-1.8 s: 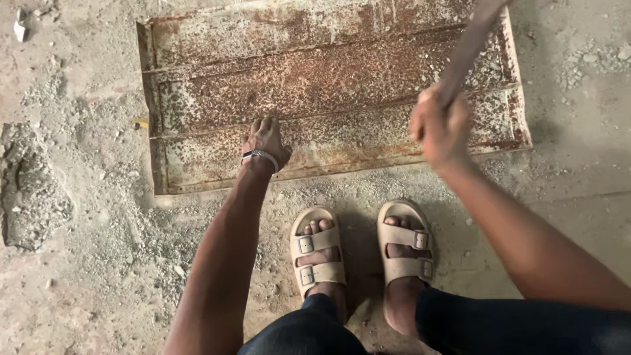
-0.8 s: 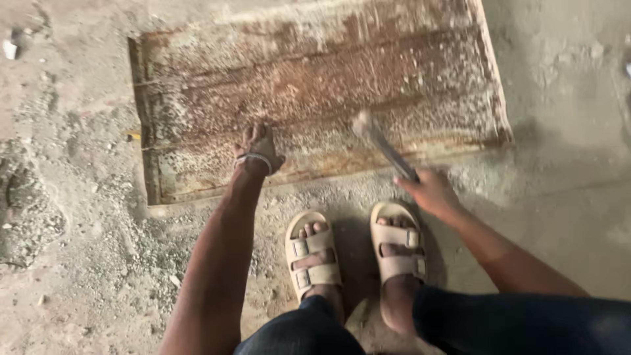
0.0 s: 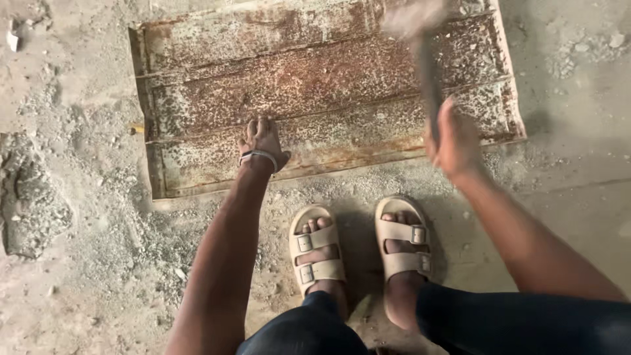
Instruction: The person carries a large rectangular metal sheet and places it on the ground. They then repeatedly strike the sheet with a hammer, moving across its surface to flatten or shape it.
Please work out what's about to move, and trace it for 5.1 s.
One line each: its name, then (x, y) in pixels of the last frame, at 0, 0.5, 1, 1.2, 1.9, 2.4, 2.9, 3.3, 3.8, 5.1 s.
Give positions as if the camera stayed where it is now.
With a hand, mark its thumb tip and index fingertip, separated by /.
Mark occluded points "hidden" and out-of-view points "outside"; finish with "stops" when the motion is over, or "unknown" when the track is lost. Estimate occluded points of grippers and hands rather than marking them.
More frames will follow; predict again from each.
hammer with dark handle: (425, 64) (410, 105) (409, 94) (406, 112) (408, 103) (424, 59) (428, 32) (369, 84) (344, 103) (337, 79)
left hand: (284, 156)/(263, 117) (282, 155)/(260, 116) (285, 154)/(264, 117) (284, 154)/(267, 117) (284, 149)/(265, 112) (285, 153)/(266, 116) (284, 150)/(266, 118) (280, 148)/(264, 117) (278, 150)/(260, 112) (253, 159)/(238, 119)
right hand: (443, 109)/(426, 139) (431, 128)/(425, 162) (417, 121)/(428, 123) (423, 136)/(418, 169) (414, 133)/(411, 162) (418, 108)/(407, 130) (426, 80)/(407, 100) (384, 121)/(387, 149) (365, 121)/(374, 148) (352, 123)/(363, 146)

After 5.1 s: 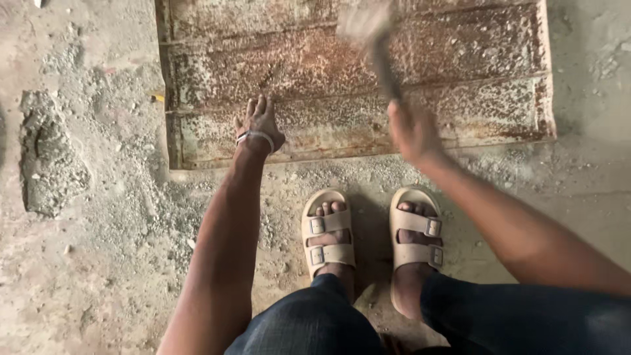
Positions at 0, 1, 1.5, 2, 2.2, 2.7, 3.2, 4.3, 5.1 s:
hammer with dark handle: (382, 61) (434, 89) outside (420, 86) (449, 31) (486, 97) (510, 68) outside outside
rusty rectangular metal sheet: (355, 62) (364, 40) (343, 24) (356, 9) (340, 25) (357, 26) (346, 10) stops
left hand: (281, 139)/(270, 96) (346, 134)/(353, 128) (326, 135)/(319, 106) (327, 149)/(316, 102) (328, 148)/(317, 108) (330, 132)/(323, 112) (369, 141)/(363, 97) (369, 134)/(361, 98) (369, 140)/(360, 96)
right hand: (393, 110)/(400, 135) (427, 109)/(427, 131) (564, 19)/(531, 48) (419, 117)/(428, 139) (453, 85)/(449, 103) (483, 119)/(493, 144) (507, 100)/(503, 122) (616, 27)/(601, 52) outside/(625, 38)

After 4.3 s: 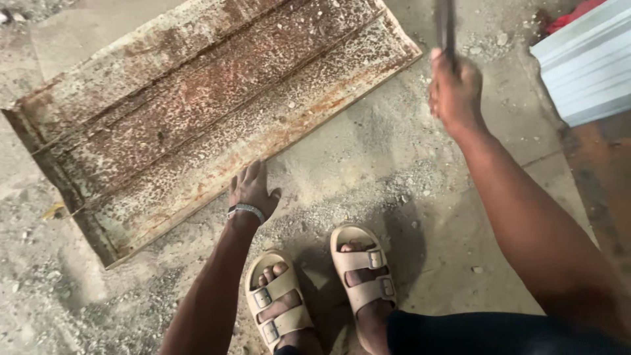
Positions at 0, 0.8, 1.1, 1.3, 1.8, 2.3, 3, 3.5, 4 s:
hammer with dark handle: (447, 28) (486, 3) (433, 73) (456, 28) (406, 103) (379, 116) (354, 131) (376, 63) (315, 99)
left hand: (280, 191)/(262, 159) (282, 197)/(260, 159) (279, 201)/(259, 160) (278, 200)/(258, 159) (274, 201)/(256, 160) (270, 206)/(252, 163) (267, 205)/(245, 164) (262, 204)/(234, 166) (257, 211)/(228, 175)
right hand: (434, 59)/(435, 78) (456, 39)/(452, 59) (431, 96)/(433, 113) (445, 72)/(442, 86) (408, 127)/(418, 147) (388, 137)/(399, 156) (361, 150)/(373, 168) (359, 119)/(359, 142) (329, 147)/(342, 165)

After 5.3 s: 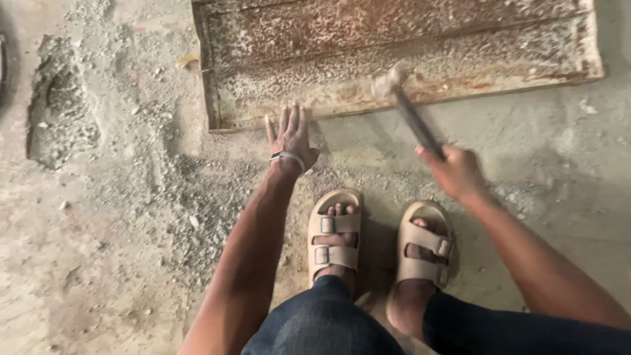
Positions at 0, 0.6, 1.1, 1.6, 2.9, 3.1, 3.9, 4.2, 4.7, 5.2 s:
hammer with dark handle: (411, 114) (378, 95) (359, 91) (380, 34) (367, 52) (424, 60) (450, 94) (502, 70) (469, 118) (599, 41)
left hand: (316, 148)/(301, 101) (264, 144)/(265, 114) (231, 157)/(215, 115) (236, 160)/(219, 115) (260, 140)/(263, 121) (293, 153)/(287, 111) (320, 147)/(322, 104) (320, 150)/(321, 103) (324, 151)/(321, 101) (329, 156)/(323, 105)
right hand: (422, 144)/(435, 162) (380, 133)/(395, 147) (372, 127)/(385, 142) (369, 84)/(375, 101) (379, 117)/(389, 130) (385, 121)/(391, 138) (443, 131)/(449, 141) (494, 118)/(492, 128) (462, 151)/(469, 168) (530, 91)/(522, 106)

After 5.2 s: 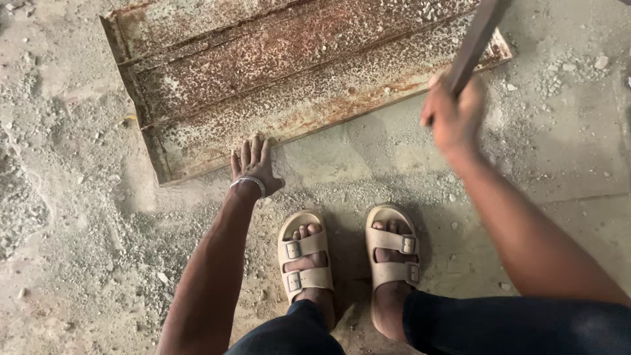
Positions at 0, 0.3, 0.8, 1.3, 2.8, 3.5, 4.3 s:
hammer with dark handle: (477, 39) (424, 121) (439, 85) (490, 39) (535, 38) (548, 66) outside
rusty rectangular metal sheet: (306, 45) (315, 49) (306, 46) (293, 47) (290, 52) (287, 66) (284, 61)
left hand: (284, 183)/(267, 136) (285, 184)/(270, 136) (287, 181)/(268, 136) (321, 142)/(315, 127) (330, 128)/(333, 119) (309, 146)/(313, 143) (320, 163)/(312, 141)
right hand: (436, 92)/(435, 105) (417, 153)/(428, 165) (433, 118)/(435, 139) (467, 83)/(467, 106) (502, 87)/(499, 106) (521, 117)/(519, 133) (569, 79)/(561, 95)

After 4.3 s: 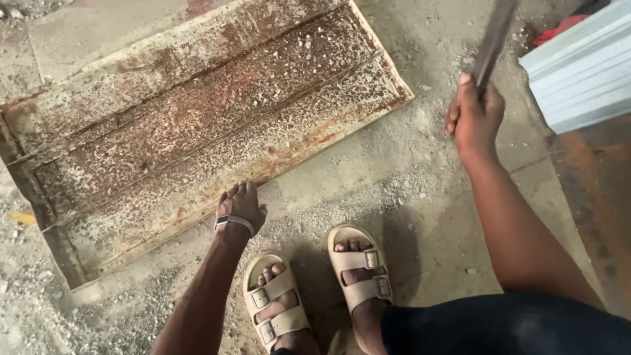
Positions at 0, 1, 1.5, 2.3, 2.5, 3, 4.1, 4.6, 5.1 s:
hammer with dark handle: (495, 39) (408, 129) (444, 93) (369, 150) (362, 139) (361, 159) (396, 80) (309, 142) (312, 179)
left hand: (265, 207)/(252, 186) (261, 213)/(255, 185) (258, 213)/(255, 187) (258, 211)/(243, 181) (261, 213)/(245, 182) (259, 212)/(241, 181) (261, 210)/(235, 178) (263, 224)/(229, 188) (241, 219)/(198, 194)
right hand: (459, 87)/(458, 101) (409, 149)/(421, 164) (416, 133)/(418, 145) (372, 178)/(385, 188) (373, 167)/(389, 180) (361, 181)/(374, 192) (360, 136)/(364, 154) (332, 181)/(349, 186) (324, 202)/(342, 200)

